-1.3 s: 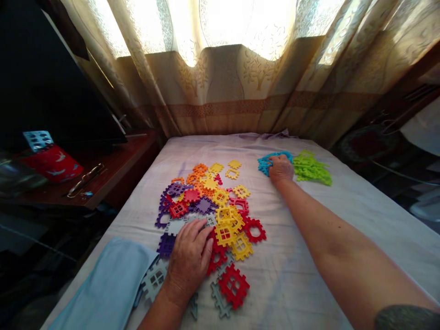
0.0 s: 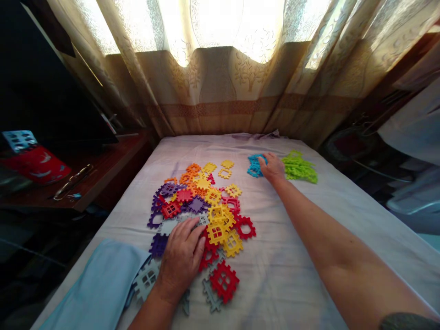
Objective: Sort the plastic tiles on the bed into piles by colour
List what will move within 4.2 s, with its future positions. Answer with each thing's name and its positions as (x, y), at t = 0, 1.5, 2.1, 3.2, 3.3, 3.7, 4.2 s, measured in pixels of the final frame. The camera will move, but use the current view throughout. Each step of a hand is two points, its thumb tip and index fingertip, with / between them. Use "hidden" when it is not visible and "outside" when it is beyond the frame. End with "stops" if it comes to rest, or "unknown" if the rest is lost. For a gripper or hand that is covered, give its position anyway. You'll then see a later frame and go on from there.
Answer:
red window tile: (224, 280) (236, 236) (232, 234) (278, 221) (279, 223) (279, 223) hidden
red tile with round hole: (245, 227) (245, 227) (245, 227) (245, 227) (245, 227) (251, 226) (280, 219)
left hand: (201, 238)/(205, 227) (224, 263)/(213, 229) (219, 265)/(225, 248) (213, 260)/(218, 250) stops
right hand: (260, 159)/(261, 155) (246, 240)/(239, 228) (231, 230)/(234, 220) (268, 221)/(272, 221) (262, 222)/(266, 217) (248, 232)/(249, 223) (284, 212)/(278, 209)

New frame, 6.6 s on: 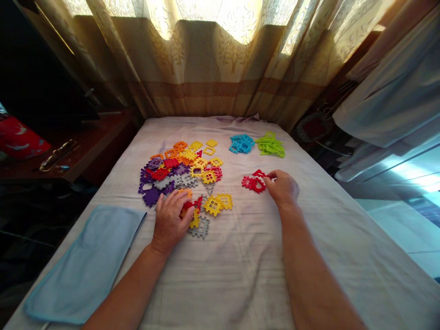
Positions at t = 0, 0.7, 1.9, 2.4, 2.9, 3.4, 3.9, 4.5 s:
red square tile: (195, 204) (195, 207) (249, 179) (252, 180) (252, 180) hidden hidden hidden
red window tile: hidden hidden (188, 212) (188, 212) (194, 197) (252, 181) (248, 181) (248, 181)
left hand: (191, 207)/(192, 201) (194, 212)/(195, 202) (180, 210)/(184, 201) (181, 204)/(177, 204) (185, 204)/(180, 193) (195, 216)/(195, 200) (206, 238)/(204, 207) (197, 217)/(197, 202)
right hand: (265, 177)/(266, 178) (201, 202)/(199, 197) (245, 179)/(241, 174) (193, 206)/(196, 209) (202, 197)/(203, 197) (260, 177)/(260, 176) (242, 181)/(237, 178) (225, 180)/(225, 178)

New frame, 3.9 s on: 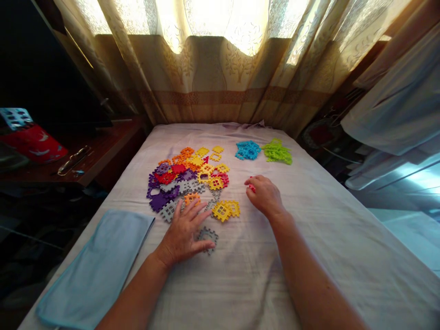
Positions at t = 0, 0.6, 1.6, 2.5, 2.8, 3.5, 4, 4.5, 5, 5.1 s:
red frame tile: (223, 180) (229, 181) (277, 181) hidden hidden hidden hidden hidden hidden hidden
red arch frame tile: hidden hidden hidden hidden hidden (226, 190) (228, 190) (269, 178) hidden hidden
left hand: (214, 245)/(212, 213) (205, 223)/(204, 208) (175, 166)/(172, 164) (214, 165)/(210, 160) (214, 180)/(214, 172) (186, 217)/(191, 207) (187, 219)/(188, 210) (188, 226)/(184, 204) (188, 229)/(183, 205) (185, 230)/(182, 208)
right hand: (250, 188)/(244, 185) (232, 186)/(232, 184) (284, 181)/(282, 182) (268, 183)/(265, 186) (238, 188)/(235, 183) (230, 191)/(228, 187) (227, 192)/(229, 185) (270, 176)/(269, 174) (256, 175)/(253, 173) (242, 178)/(239, 177)

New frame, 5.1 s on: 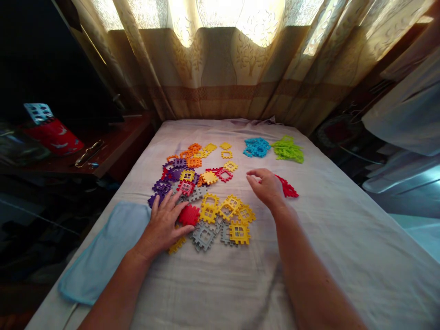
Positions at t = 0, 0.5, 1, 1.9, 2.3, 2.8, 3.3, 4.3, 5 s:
solid red square tile: (189, 215) (194, 212) (262, 176) stops
red tile with round hole: (225, 175) (225, 175) (225, 175) (225, 175) (223, 174) (243, 171) (279, 179) hidden hidden
red triangle tile: (214, 171) (214, 171) (214, 171) (214, 171) (214, 171) (214, 171) (214, 171) (246, 166) (281, 178)
left hand: (191, 224)/(189, 203) (197, 220)/(194, 199) (209, 245)/(209, 213) (211, 221)/(207, 202) (186, 205)/(189, 195) (183, 202)/(188, 194) (181, 201)/(186, 194) (175, 198)/(181, 193) (174, 197)/(173, 191)
right hand: (249, 175)/(246, 174) (201, 209)/(198, 207) (269, 176)/(268, 174) (222, 214)/(222, 196) (226, 179)/(226, 178) (242, 175)/(241, 175) (277, 178)/(280, 176) (249, 171)/(250, 170) (284, 182)/(286, 184)

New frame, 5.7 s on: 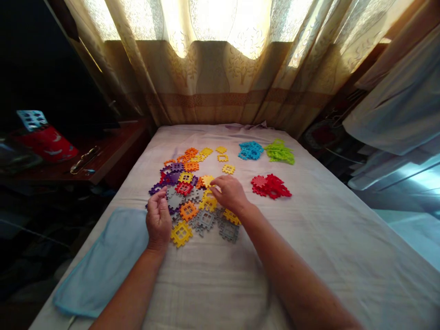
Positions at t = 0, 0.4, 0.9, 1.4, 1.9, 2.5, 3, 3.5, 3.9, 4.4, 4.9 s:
red window tile: (184, 189) (181, 189) (238, 176) (269, 184) (271, 186) (271, 186) hidden hidden hidden hidden hidden
red square tile: hidden hidden hidden hidden (169, 179) (173, 181) (214, 183) (263, 181) hidden hidden hidden
pile of red tiles: (271, 187) (271, 187) (271, 187) (271, 187) (271, 187) (271, 187) (271, 187) (271, 187) (270, 188) (281, 180) (298, 175)
left hand: (163, 200)/(165, 194) (160, 199)/(162, 193) (166, 200)/(167, 192) (165, 194)/(166, 186) (189, 188)/(185, 184) (171, 185)/(166, 180) (205, 183)/(201, 182) (230, 197)/(231, 186) (188, 211)/(189, 202) (185, 209)/(185, 200) (185, 209)/(185, 200)
right hand: (212, 188)/(211, 187) (185, 196)/(188, 190) (245, 176)/(243, 174) (277, 185)/(273, 184) (279, 181)/(276, 181) (281, 180)/(276, 180) (258, 180)/(253, 178) (268, 176)/(263, 176) (269, 182)/(270, 178) (258, 184)/(257, 177) (280, 172)/(281, 168)

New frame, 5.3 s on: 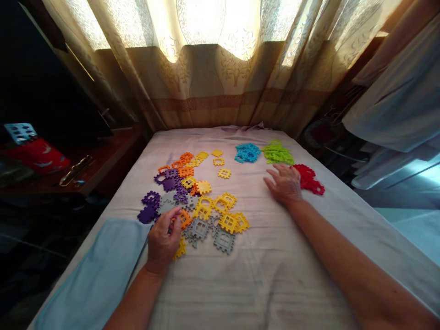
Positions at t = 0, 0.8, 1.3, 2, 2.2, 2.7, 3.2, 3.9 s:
yellow square tile: hidden hidden hidden hidden hidden (229, 206) (229, 204) (262, 199)
left hand: (177, 216)/(179, 208) (192, 194)/(186, 174) (193, 164)/(188, 158) (172, 226)/(169, 194) (175, 247)/(176, 206) (186, 223)/(181, 204) (186, 215)/(187, 202) (177, 213)/(178, 202)
right hand: (265, 178)/(265, 171) (211, 175)/(210, 168) (202, 155)/(206, 152) (216, 202)/(216, 187) (216, 244)/(212, 210) (241, 192)/(238, 192) (229, 213)/(229, 204) (270, 192)/(266, 195)

